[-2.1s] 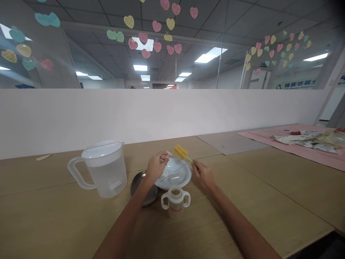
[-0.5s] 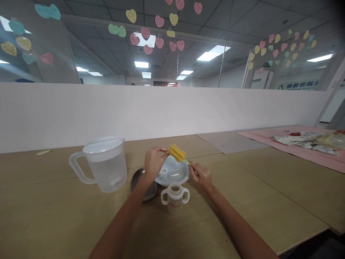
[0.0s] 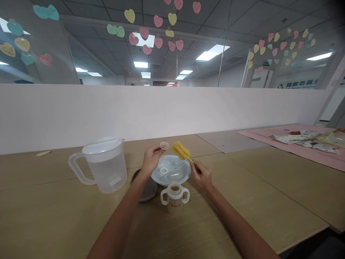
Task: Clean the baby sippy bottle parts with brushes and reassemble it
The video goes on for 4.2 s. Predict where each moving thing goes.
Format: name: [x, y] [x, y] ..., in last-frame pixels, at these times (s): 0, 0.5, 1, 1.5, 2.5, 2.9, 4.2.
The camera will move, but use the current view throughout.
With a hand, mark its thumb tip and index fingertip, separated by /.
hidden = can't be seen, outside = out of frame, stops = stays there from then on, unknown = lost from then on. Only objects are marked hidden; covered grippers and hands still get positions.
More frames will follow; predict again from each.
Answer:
yellow sponge bottle brush: [186, 155] [180, 158] [181, 160] [175, 170] [178, 163] [178, 163] [183, 158]
straw with weighted ball: [163, 151] [162, 154] [156, 156] [153, 156] [141, 167] [141, 190] [141, 190]
left hand: [165, 149]/[166, 147] [166, 146]/[170, 144] [163, 146]/[165, 143] [162, 146]/[166, 144] [143, 163]/[144, 162] [143, 174]/[142, 174] [179, 166]/[179, 168]
right hand: [192, 166]/[190, 164] [189, 168]/[186, 164] [190, 169]/[187, 166] [187, 174]/[184, 171] [189, 170]/[187, 168] [189, 170]/[187, 167] [192, 167]/[190, 165]

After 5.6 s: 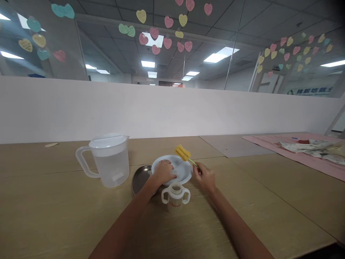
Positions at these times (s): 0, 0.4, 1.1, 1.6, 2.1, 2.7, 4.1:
yellow sponge bottle brush: [187, 157] [189, 156] [190, 164] [182, 165] [182, 164] [177, 165] [189, 161]
clear dome cap: [174, 172] [172, 156] [182, 158] [178, 158] [179, 157] [168, 155] [143, 169]
left hand: [176, 176]/[175, 170] [173, 158]/[175, 150] [182, 163]/[183, 152] [177, 163]/[178, 150] [180, 165]/[179, 151] [167, 155]/[166, 147] [165, 166]/[168, 162]
right hand: [195, 166]/[194, 166] [196, 166]/[194, 166] [195, 168]/[197, 175] [186, 172]/[190, 178] [186, 171]/[189, 179] [185, 170]/[189, 177] [193, 167]/[196, 175]

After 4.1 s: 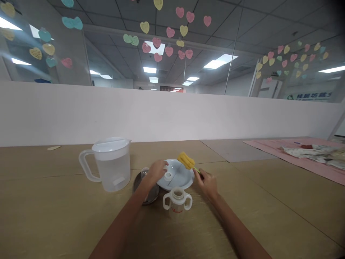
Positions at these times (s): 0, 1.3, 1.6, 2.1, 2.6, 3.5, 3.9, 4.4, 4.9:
clear silicone nipple: hidden [172, 161] [172, 161] [173, 161] [176, 159] [171, 159] [154, 165] [144, 185] hidden
left hand: [166, 171]/[170, 166] [179, 161]/[171, 166] [179, 161]/[169, 168] [177, 158]/[172, 167] [180, 161]/[180, 157] [175, 161]/[173, 157] [151, 168]/[154, 167] [143, 183]/[143, 181] [172, 176]/[171, 172]

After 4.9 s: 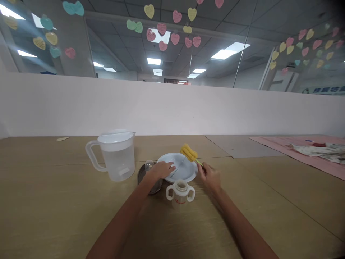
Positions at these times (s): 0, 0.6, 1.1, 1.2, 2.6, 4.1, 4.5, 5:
yellow sponge bottle brush: [194, 158] [192, 158] [193, 161] [194, 162] [195, 165] [196, 157] [192, 158] [192, 158]
white screw ring: [172, 168] [179, 147] [185, 155] [187, 153] [186, 159] [158, 157] [149, 175] [148, 175]
left hand: [175, 168]/[174, 165] [177, 148]/[176, 140] [186, 158]/[188, 150] [187, 157]/[189, 149] [185, 162]/[191, 153] [157, 160]/[158, 154] [153, 174]/[151, 170] [152, 172]/[150, 168]

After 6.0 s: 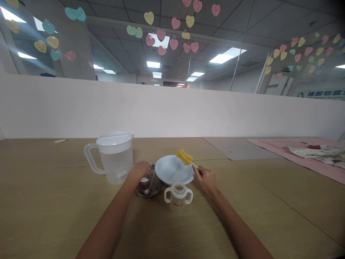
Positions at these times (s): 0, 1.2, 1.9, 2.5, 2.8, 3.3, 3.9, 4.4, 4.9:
yellow sponge bottle brush: [189, 161] [189, 161] [190, 161] [193, 158] [204, 150] [196, 150] [185, 162] [183, 166] [183, 166]
sippy bottle with white handles: [178, 197] [178, 197] [178, 197] [186, 201] [194, 182] [169, 154] [162, 152] [173, 161] [172, 159]
left hand: [149, 179]/[150, 173] [150, 172]/[149, 170] [191, 213]/[186, 194] [190, 212]/[194, 191] [187, 182]/[194, 156] [175, 149]/[171, 144] [165, 157]/[170, 147] [180, 166]/[184, 163] [179, 164]/[182, 162]
right hand: [194, 167]/[198, 175] [193, 167]/[198, 176] [194, 167]/[198, 175] [200, 169]/[198, 170] [205, 165]/[205, 160] [203, 166]/[201, 158] [197, 172]/[192, 165] [189, 173]/[186, 167] [187, 173]/[184, 170]

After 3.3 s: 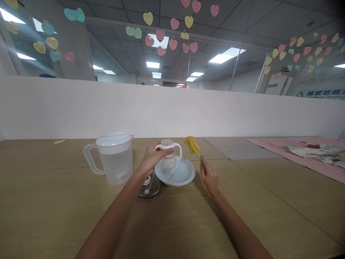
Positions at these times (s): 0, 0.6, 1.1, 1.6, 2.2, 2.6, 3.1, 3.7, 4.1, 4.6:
yellow sponge bottle brush: [196, 150] [185, 162] [183, 166] [182, 166] [180, 168] [183, 167] [184, 168] [197, 154] [194, 155] [194, 153]
sippy bottle with white handles: [168, 154] [161, 153] [172, 161] [171, 160] [166, 158] [170, 161] [169, 162] [151, 154] [163, 159] [184, 172]
left hand: [174, 149]/[170, 144] [165, 158]/[169, 147] [180, 166]/[184, 163] [178, 164]/[181, 162] [172, 162]/[177, 159] [178, 166]/[183, 163] [175, 171]/[180, 167] [159, 160]/[164, 153] [170, 166]/[175, 160] [193, 166]/[186, 146]
right hand: [202, 166]/[201, 158] [197, 172]/[192, 165] [189, 173]/[186, 167] [187, 173]/[183, 171] [185, 173]/[181, 172] [187, 173]/[184, 169] [192, 172]/[190, 170] [207, 165]/[207, 165] stops

